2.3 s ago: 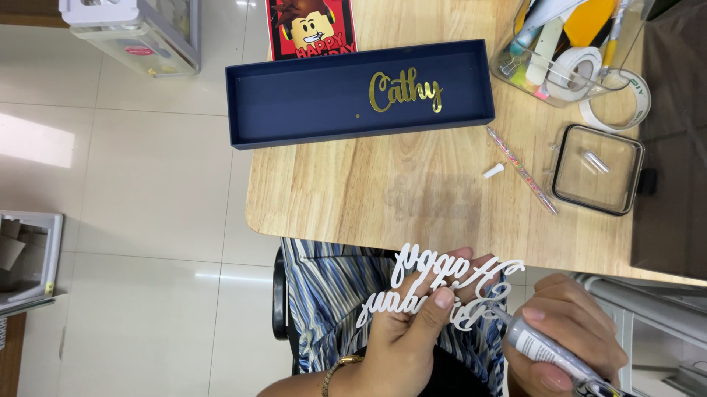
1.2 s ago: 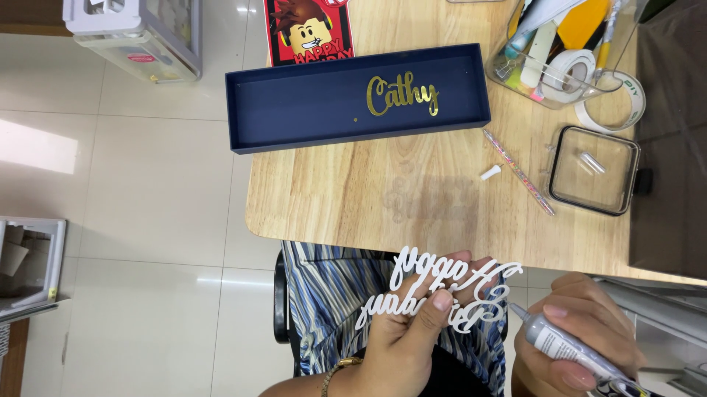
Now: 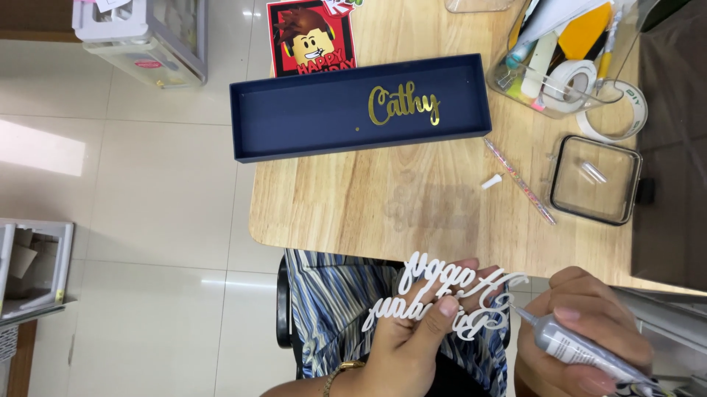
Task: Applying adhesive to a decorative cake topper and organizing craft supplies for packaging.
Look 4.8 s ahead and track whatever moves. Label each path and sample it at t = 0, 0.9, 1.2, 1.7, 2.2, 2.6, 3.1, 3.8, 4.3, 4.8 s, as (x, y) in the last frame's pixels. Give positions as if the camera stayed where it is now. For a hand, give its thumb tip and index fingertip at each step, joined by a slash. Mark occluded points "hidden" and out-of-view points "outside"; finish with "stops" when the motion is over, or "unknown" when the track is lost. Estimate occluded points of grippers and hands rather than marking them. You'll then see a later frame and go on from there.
white Happy Birthday cake topper: (445, 296) (450, 293) (450, 293) (449, 292) (442, 283) (434, 270) (440, 280) (435, 278) (434, 277) (430, 275)
gray glue tube with binder clip: (578, 353) (569, 346) (564, 347) (561, 351) (621, 344) (600, 324) (536, 338) (528, 351) (518, 355) (512, 361)
left hand: (452, 303)/(472, 267) (457, 299)/(475, 263) (457, 298)/(475, 262) (457, 298)/(474, 260) (449, 289)/(467, 254) (440, 276)/(452, 239) (446, 288)/(459, 251) (441, 282)/(456, 245) (439, 279)/(455, 243) (436, 276)/(453, 238)
right hand: (600, 369)/(578, 321) (581, 344)/(565, 310) (571, 351)/(557, 313) (570, 357)/(550, 312) (643, 379)/(615, 314) (596, 334)/(556, 301) (523, 343)/(521, 304) (507, 352)/(504, 312) (504, 358)/(495, 316) (499, 369)/(493, 322)

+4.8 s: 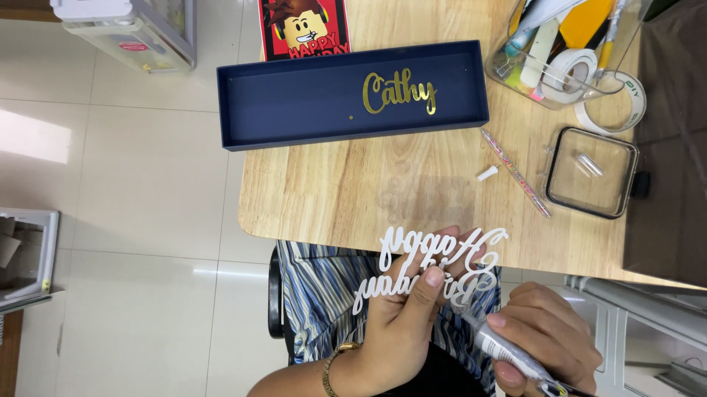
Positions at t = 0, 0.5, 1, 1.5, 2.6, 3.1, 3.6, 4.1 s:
gray glue tube with binder clip: (514, 357) (517, 359) (523, 350) (540, 352) (537, 351) (535, 345) (543, 345) (548, 345)
left hand: (438, 271)/(455, 230) (435, 270)/(452, 231) (438, 274)/(455, 233) (437, 281)/(444, 246) (433, 276)/(449, 239) stops
right hand: (501, 365)/(495, 317) (503, 365)/(496, 319) (509, 352)/(503, 311) (523, 351)/(518, 309) (523, 347)/(519, 310) (522, 345)/(519, 308) (536, 344)/(526, 309) (536, 344)/(531, 307)

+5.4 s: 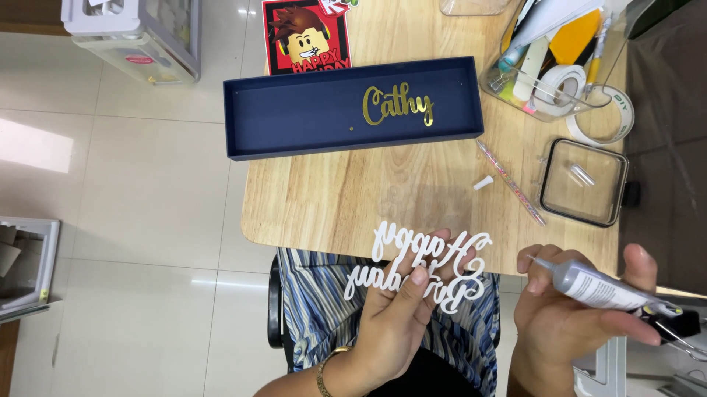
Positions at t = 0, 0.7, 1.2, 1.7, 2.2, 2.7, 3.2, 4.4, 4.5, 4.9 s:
white Happy Birthday cake topper: (421, 267) (429, 271) (441, 266) (452, 259) (456, 263) (462, 279) (461, 277) (462, 284) (462, 285) (456, 280)
gray glue tube with binder clip: (605, 293) (552, 246) (534, 258) (544, 251) (608, 321) (562, 328) (562, 326) (574, 307) (576, 305) (584, 321)
left hand: (423, 272)/(442, 235) (421, 273)/(447, 234) (442, 267)/(443, 234) (408, 264)/(436, 233) (412, 287)/(425, 250) (417, 302)/(436, 267) (416, 299)/(434, 267) stops
right hand: (647, 347)/(629, 250) (525, 258)/(548, 227) (511, 280)/(529, 238) (530, 262)/(544, 232) (616, 340)/(591, 282) (552, 325)/(535, 287) (558, 323)/(540, 286) (573, 308)/(557, 272) (574, 304)/(558, 269) (579, 329)/(560, 283)

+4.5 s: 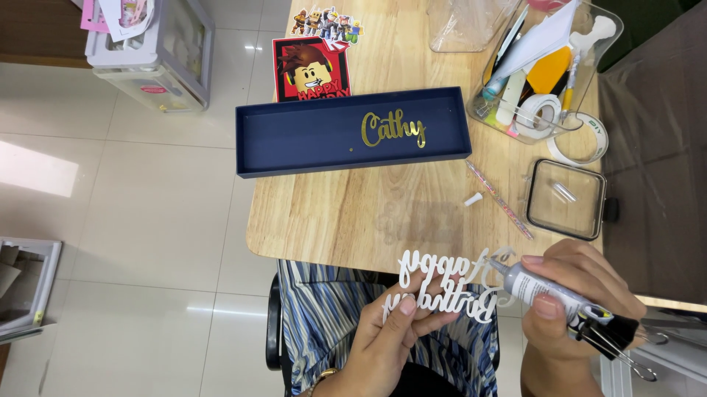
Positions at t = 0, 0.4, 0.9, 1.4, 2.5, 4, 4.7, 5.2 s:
gray glue tube with binder clip: (547, 296) (555, 310) (523, 318) (514, 317) (501, 331) (506, 338) (515, 332) (523, 329)
right hand: (543, 292)/(533, 266) (549, 315)/(534, 278) (517, 314)/(508, 286) (502, 316)/(499, 287) (487, 326)/(484, 300) (496, 341)/(492, 309) (505, 330)/(500, 304) (516, 326)/(508, 300)

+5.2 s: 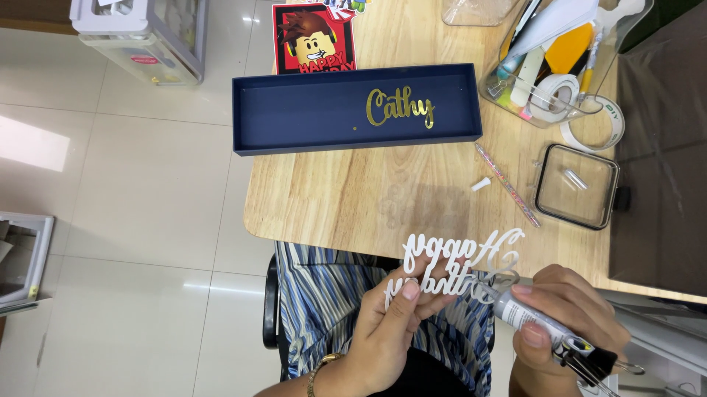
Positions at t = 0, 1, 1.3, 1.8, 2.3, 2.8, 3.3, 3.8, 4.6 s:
gray glue tube with binder clip: (535, 322) (535, 337) (535, 328) (552, 315) (536, 306) (541, 299) (537, 293) (535, 305) (530, 301)
left hand: (411, 287)/(428, 254) (409, 286)/(425, 251) (409, 287)/(424, 252) (414, 288)/(431, 254) (414, 293)/(433, 259) (415, 291)/(435, 259) (416, 293)/(439, 260) (417, 291)/(440, 259) (422, 297)/(452, 268)
right hand: (529, 319)/(519, 291) (527, 336)/(520, 304) (525, 324)/(518, 299) (544, 318)/(536, 282) (529, 303)/(522, 272) (533, 298)/(525, 268) (530, 295)/(524, 262) (522, 301)/(517, 268) (522, 298)/(515, 266)

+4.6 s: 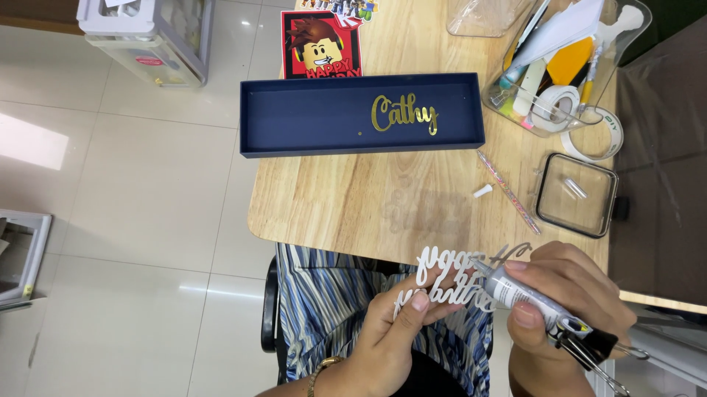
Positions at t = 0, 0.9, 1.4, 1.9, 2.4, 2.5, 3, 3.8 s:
gray glue tube with binder clip: (528, 301) (511, 322) (511, 323) (512, 322) (501, 334) (501, 335) (497, 327) (481, 338)
left hand: (423, 296)/(452, 269) (422, 294)/(452, 266) (418, 295)/(442, 266) (417, 296)/(442, 266) (418, 292)/(441, 261) (418, 292)/(439, 260) (418, 293)/(440, 263) (419, 295)/(445, 264)
right hand: (520, 298)/(514, 268) (500, 320)/(495, 290) (502, 324)/(495, 294) (503, 320)/(497, 291) (488, 335)/(485, 303) (488, 335)/(485, 303) (487, 330)/(483, 297) (472, 338)/(470, 308)

